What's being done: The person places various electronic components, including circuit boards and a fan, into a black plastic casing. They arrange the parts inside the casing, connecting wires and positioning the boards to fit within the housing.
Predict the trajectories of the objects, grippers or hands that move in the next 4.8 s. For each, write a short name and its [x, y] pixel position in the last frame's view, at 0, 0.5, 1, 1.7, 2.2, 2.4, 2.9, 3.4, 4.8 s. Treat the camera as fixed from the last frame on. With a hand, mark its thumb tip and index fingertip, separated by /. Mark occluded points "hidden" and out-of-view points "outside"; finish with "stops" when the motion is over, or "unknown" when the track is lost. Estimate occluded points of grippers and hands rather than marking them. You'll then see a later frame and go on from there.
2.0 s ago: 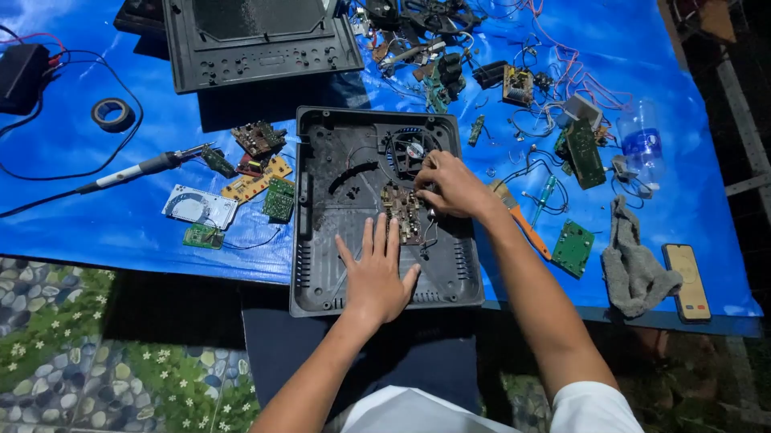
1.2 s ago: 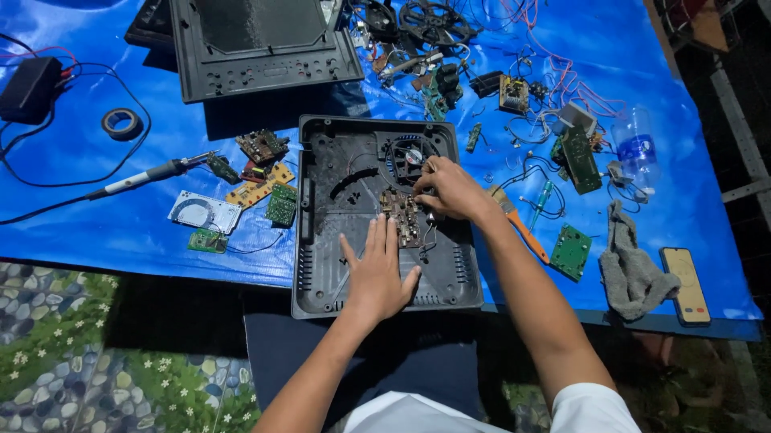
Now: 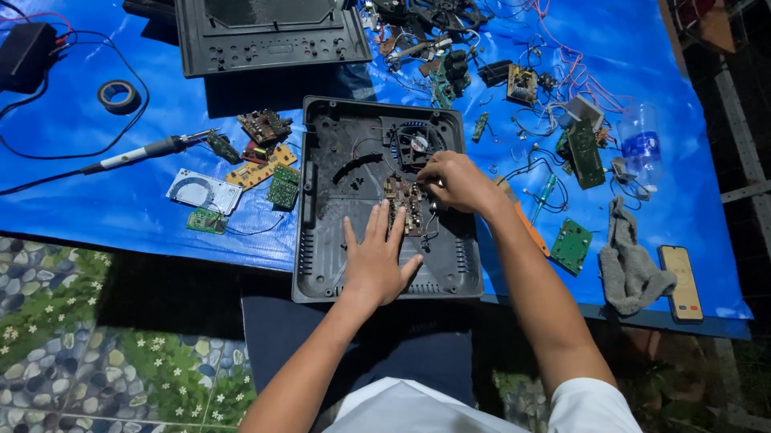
left hand: [423, 254]/[403, 210] [422, 253]/[402, 208] [423, 253]/[402, 208] [422, 253]/[403, 209] [418, 255]/[391, 206] [419, 267]/[393, 215] [401, 282]/[381, 242] [324, 315]/[331, 308] [365, 337]/[359, 359]
right hand: [429, 185]/[419, 178] [428, 185]/[424, 183] [426, 186]/[424, 182] [424, 187]/[423, 183] [445, 183]/[440, 176] [450, 186]/[445, 179] [427, 183]/[423, 176] [536, 198]/[534, 189] [441, 240]/[433, 228]

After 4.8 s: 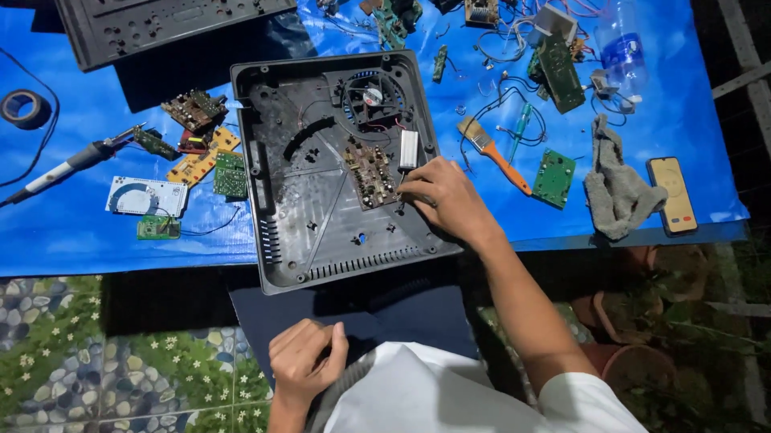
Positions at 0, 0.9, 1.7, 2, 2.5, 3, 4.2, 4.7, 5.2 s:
left hand: [337, 321]/[334, 343] [366, 232]/[350, 196] [391, 211]/[350, 177] [389, 214]/[350, 176] [389, 211]/[350, 177] [388, 209]/[350, 175] [368, 202]/[348, 170] stops
right hand: [409, 200]/[399, 189] [409, 193]/[403, 188] [394, 147]/[386, 138] [390, 136]/[387, 134] [392, 135]/[387, 135] [391, 140]/[378, 135] [392, 124]/[387, 134] [397, 130]/[385, 131] [392, 133]/[384, 126]

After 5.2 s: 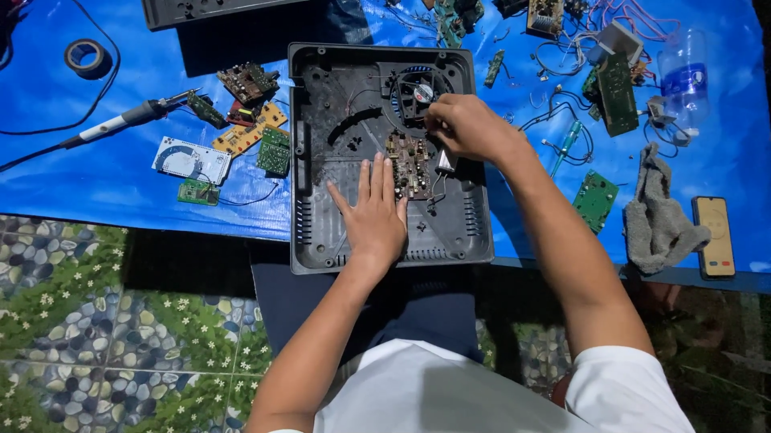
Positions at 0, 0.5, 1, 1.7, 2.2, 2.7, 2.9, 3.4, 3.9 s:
right hand: [437, 132]/[430, 125] [442, 133]/[431, 129] [434, 134]/[429, 125] [428, 131]/[433, 130] [429, 136]/[431, 132] [438, 142]/[426, 139] stops

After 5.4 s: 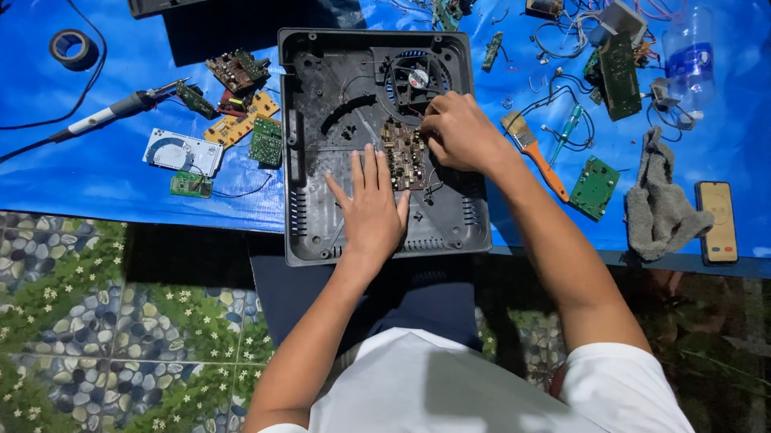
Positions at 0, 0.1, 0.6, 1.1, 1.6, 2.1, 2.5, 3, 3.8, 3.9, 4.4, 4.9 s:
bright green rectangular circuit board: [594, 188] [594, 188] [594, 188] [594, 188] [594, 188] [594, 188] [594, 188] [610, 187] [596, 190] [601, 190] [608, 184] [617, 206]
left hand: [409, 194]/[382, 155] [408, 193]/[382, 154] [409, 194]/[382, 155] [401, 251]/[383, 201] [342, 305]/[345, 302] [304, 271]/[305, 285] [288, 264]/[283, 282] [287, 266]/[284, 288] [287, 264]/[282, 280] [286, 264]/[281, 283] [295, 271]/[287, 277] [231, 262]/[245, 262]
right hand: [430, 138]/[427, 136] [431, 139]/[428, 136] [433, 141]/[429, 138] [476, 127]/[469, 113] [518, 163]/[518, 140] [552, 193]/[558, 175] [575, 196]/[587, 180] [609, 205]/[639, 192] [633, 204]/[636, 194] [631, 202]/[636, 195] [613, 174]/[623, 164] [591, 197]/[597, 182]

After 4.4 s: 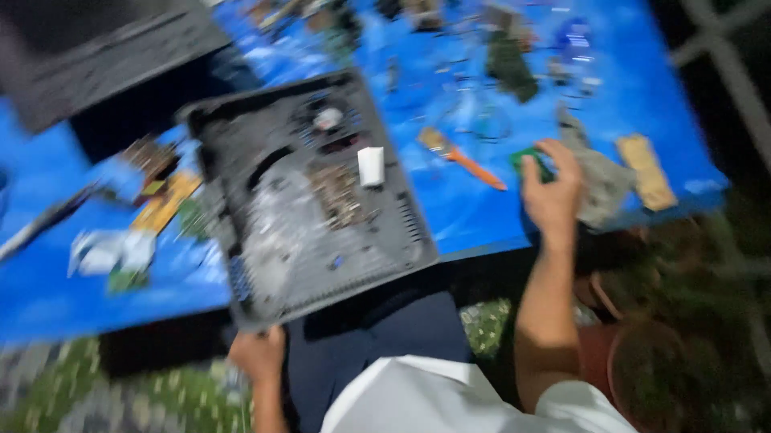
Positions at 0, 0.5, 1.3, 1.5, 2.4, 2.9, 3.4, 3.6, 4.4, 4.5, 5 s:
flat circuit board, white on one side and blue on the other: [111, 251] [111, 251] [120, 252] [26, 295] [66, 281] [69, 316] [83, 295] [78, 306] stops
bright green rectangular circuit board: [531, 166] [539, 187] [519, 184] [519, 184] [535, 171] [543, 169] [555, 169] [552, 170] [530, 168] stops
left hand: [271, 329]/[263, 336] [186, 346]/[203, 342] [99, 240]/[82, 268] [31, 272]/[53, 291] [102, 278]/[50, 268] [71, 312]/[11, 269] [103, 301]/[36, 280] [96, 307]/[43, 304] [212, 317]/[201, 290] [220, 318]/[212, 290] [238, 322]/[229, 297]
right hand: [530, 157]/[535, 146] [513, 185]/[514, 170] [493, 199]/[495, 182] [486, 202]/[489, 183] [504, 188]/[519, 165] [523, 182]/[549, 159] [569, 171]/[569, 160] [576, 165]/[578, 153] [554, 158]/[554, 152] [552, 158]/[555, 151] [395, 211]/[390, 185]

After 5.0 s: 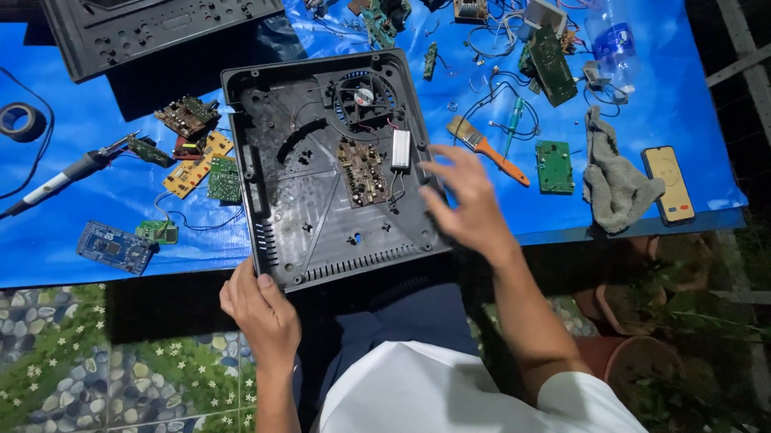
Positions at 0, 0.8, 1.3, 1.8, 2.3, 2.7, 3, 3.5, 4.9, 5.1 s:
long dark green and brown circuit board: [552, 67] [552, 67] [552, 67] [552, 67] [552, 67] [554, 60] [568, 54] [558, 77] [497, 120] [497, 120]
small green circuit board with dense solder points: [224, 179] [224, 179] [224, 179] [224, 179] [224, 179] [224, 179] [224, 179] [224, 179] [208, 147] [205, 115]
left hand: [261, 280]/[253, 257] [262, 280]/[256, 256] [263, 279]/[255, 256] [264, 278]/[254, 255] [263, 284]/[251, 259] [262, 287]/[252, 257] [261, 286]/[252, 257] [265, 277]/[254, 249] [256, 296]/[250, 261] [254, 296]/[250, 260]
right hand: [422, 190]/[421, 164] [367, 201]/[358, 177] [368, 201]/[360, 177] [370, 204]/[359, 180] [461, 139]/[466, 103] [546, 83]/[573, 59] [579, 74]/[574, 67] [581, 84]/[581, 75] [209, 143]/[191, 139] [224, 108]/[206, 95]

